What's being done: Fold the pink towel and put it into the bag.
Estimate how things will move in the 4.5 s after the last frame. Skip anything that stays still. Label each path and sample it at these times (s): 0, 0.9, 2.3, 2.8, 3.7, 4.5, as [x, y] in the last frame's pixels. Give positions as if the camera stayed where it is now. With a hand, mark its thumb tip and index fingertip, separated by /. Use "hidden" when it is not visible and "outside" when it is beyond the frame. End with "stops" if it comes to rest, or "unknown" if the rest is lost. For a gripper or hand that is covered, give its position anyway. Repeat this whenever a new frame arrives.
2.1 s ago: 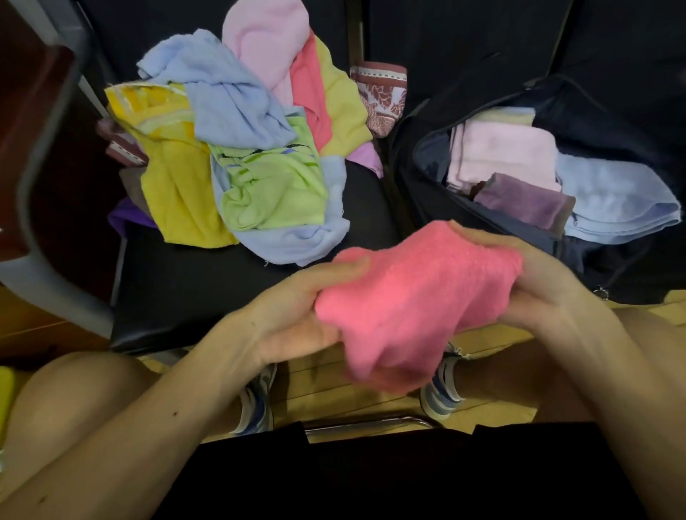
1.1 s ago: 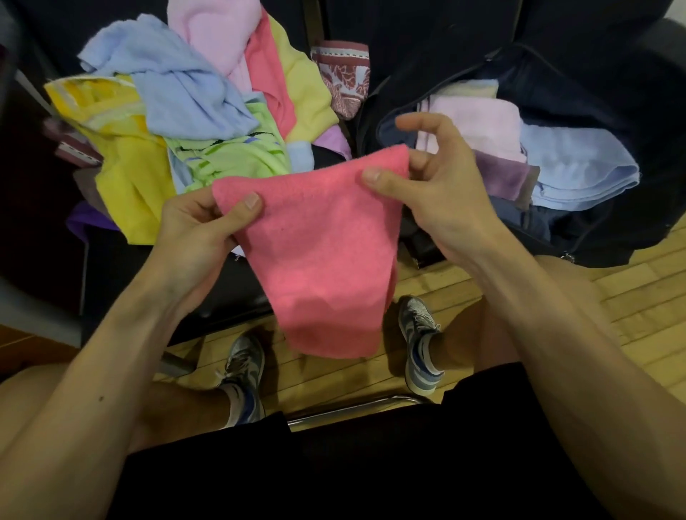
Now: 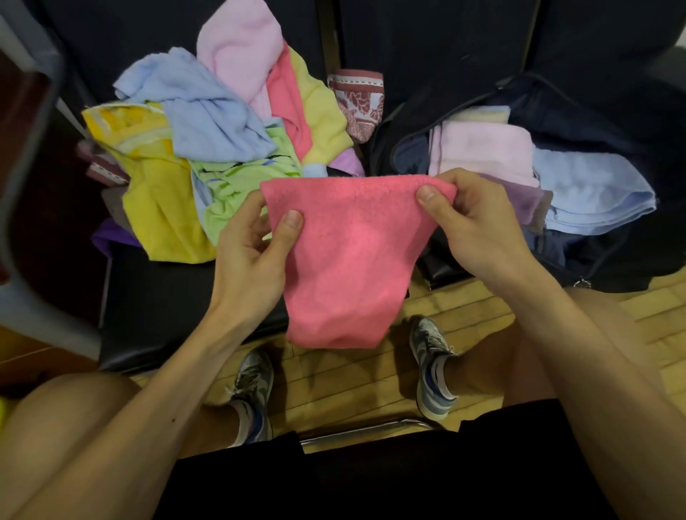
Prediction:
bright pink towel: [348, 255] [318, 269] [334, 265] [333, 265] [399, 246] [612, 150]
left hand: [299, 211]/[301, 189] [282, 222]/[278, 211] [307, 255]/[299, 208] [313, 245]/[293, 230] [345, 217]/[355, 217] [570, 124]/[567, 109]
right hand: [418, 187]/[417, 198] [371, 225]/[337, 228] [382, 237]/[382, 192] [388, 220]/[379, 221] [421, 209]/[400, 205] [633, 140]/[629, 133]

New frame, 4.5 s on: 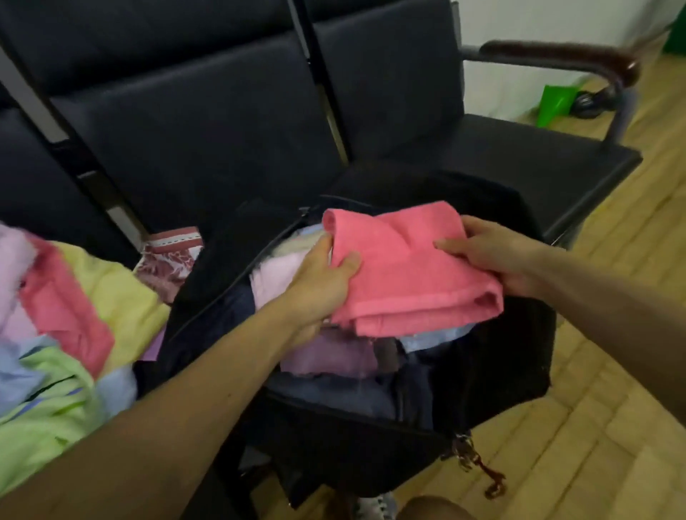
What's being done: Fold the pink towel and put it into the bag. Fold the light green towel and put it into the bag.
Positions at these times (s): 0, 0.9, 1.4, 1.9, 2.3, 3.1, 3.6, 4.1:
bright pink towel: [409, 270] [424, 278] stops
light green striped towel: [43, 413] [43, 413] [43, 413] [63, 442] [50, 448] outside outside outside
left hand: [360, 250]/[355, 232] [245, 243]/[262, 237] outside outside outside unknown
right hand: [433, 243]/[430, 232] [345, 241]/[349, 224] outside [23, 517]/[28, 511] outside unknown

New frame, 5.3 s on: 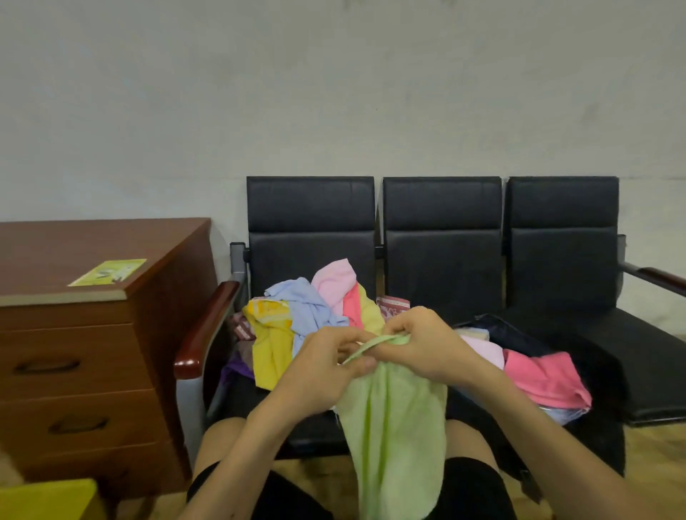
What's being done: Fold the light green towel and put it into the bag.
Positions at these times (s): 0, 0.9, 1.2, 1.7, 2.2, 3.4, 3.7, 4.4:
light green striped towel: [394, 429] [377, 400] [360, 460] [367, 471] [376, 482] [365, 418] [375, 416] [358, 417]
left hand: [380, 362]/[386, 346] [281, 297]/[289, 312] [284, 382]/[299, 394] [348, 394]/[363, 427] [404, 450]/[396, 404] [307, 331]/[319, 335] [335, 396]/[349, 371] [343, 324]/[360, 328]
right hand: [362, 349]/[381, 354] [441, 328]/[441, 349] [408, 402]/[398, 412] [380, 404]/[373, 423] [382, 388]/[370, 396] [405, 323]/[404, 357] [406, 314]/[388, 337] [411, 352]/[378, 361]

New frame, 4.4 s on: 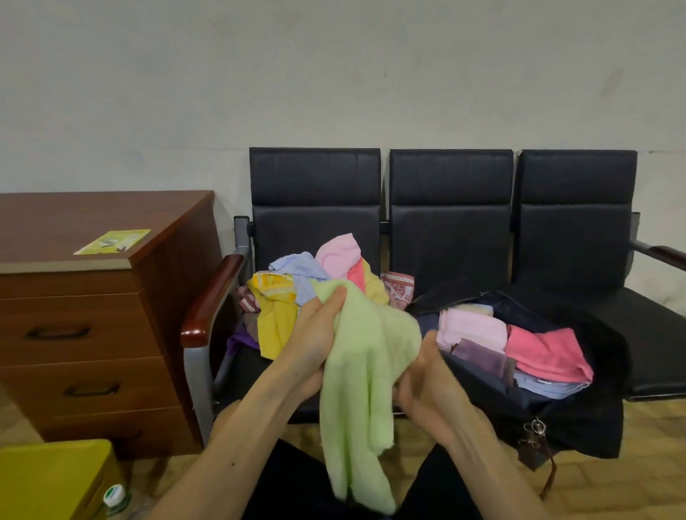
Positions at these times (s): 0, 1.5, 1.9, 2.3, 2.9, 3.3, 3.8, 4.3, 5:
light green striped towel: [360, 381] [371, 391] [360, 389] [391, 375] [363, 348] [359, 328] [367, 352] [366, 350] [359, 403]
left hand: [346, 291]/[363, 295] [356, 305]/[372, 306] [363, 330]/[361, 315] [340, 305]/[341, 324] [331, 266]/[318, 258] [322, 246]/[322, 237] [325, 268]/[324, 258] [330, 282]/[330, 286] [305, 279]/[326, 299]
right hand: [414, 320]/[381, 329] [392, 314]/[358, 350] [392, 300]/[379, 299] [406, 285]/[400, 292] [411, 256]/[410, 246] [408, 262]/[409, 237] [413, 269]/[414, 265] [429, 299]/[425, 301] [369, 338]/[350, 326]

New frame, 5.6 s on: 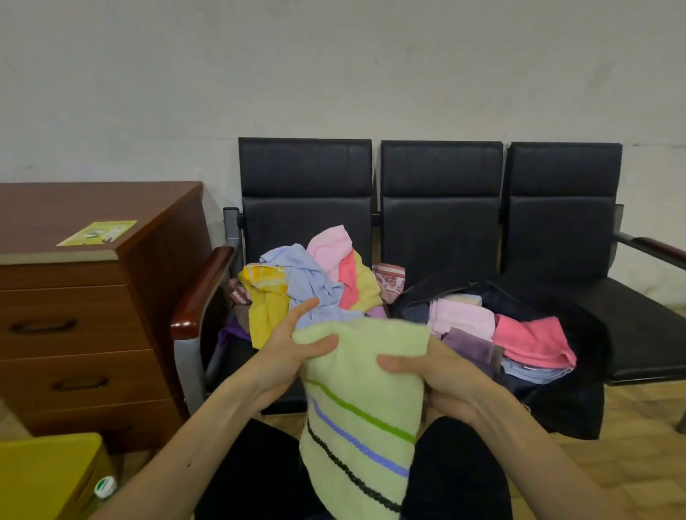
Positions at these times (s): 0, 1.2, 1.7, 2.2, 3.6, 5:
light green striped towel: [362, 407] [362, 307] [364, 307] [351, 314] [529, 320] [533, 333]
left hand: [344, 339]/[323, 299] [325, 272]/[323, 244] [328, 266]/[327, 255] [330, 235]/[329, 244] [506, 312]/[507, 306] [336, 342]/[336, 343]
right hand: [375, 364]/[367, 343] [401, 258]/[403, 244] [403, 266]/[415, 277] [378, 320]/[368, 310] [545, 320]/[548, 320] [360, 350]/[359, 343]

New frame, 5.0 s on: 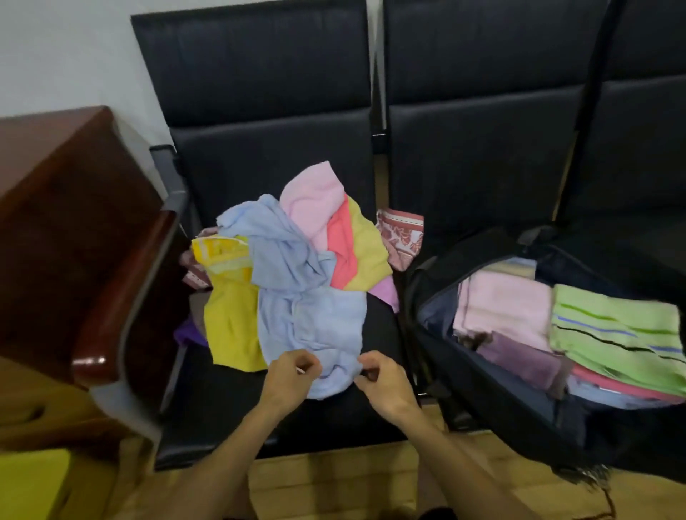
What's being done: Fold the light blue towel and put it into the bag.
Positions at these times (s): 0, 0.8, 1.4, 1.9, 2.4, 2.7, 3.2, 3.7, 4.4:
light blue towel: [313, 335] [319, 341] [300, 378] [308, 436] [352, 517] outside outside outside outside
left hand: [319, 369]/[319, 376] [318, 375]/[303, 388] [316, 318]/[294, 338] [293, 260]/[299, 279] [131, 317]/[156, 333] [201, 416]/[196, 467] outside outside outside
right hand: [355, 380]/[355, 366] [355, 392]/[360, 390] [342, 368]/[359, 371] [268, 356]/[301, 338] outside outside outside outside outside

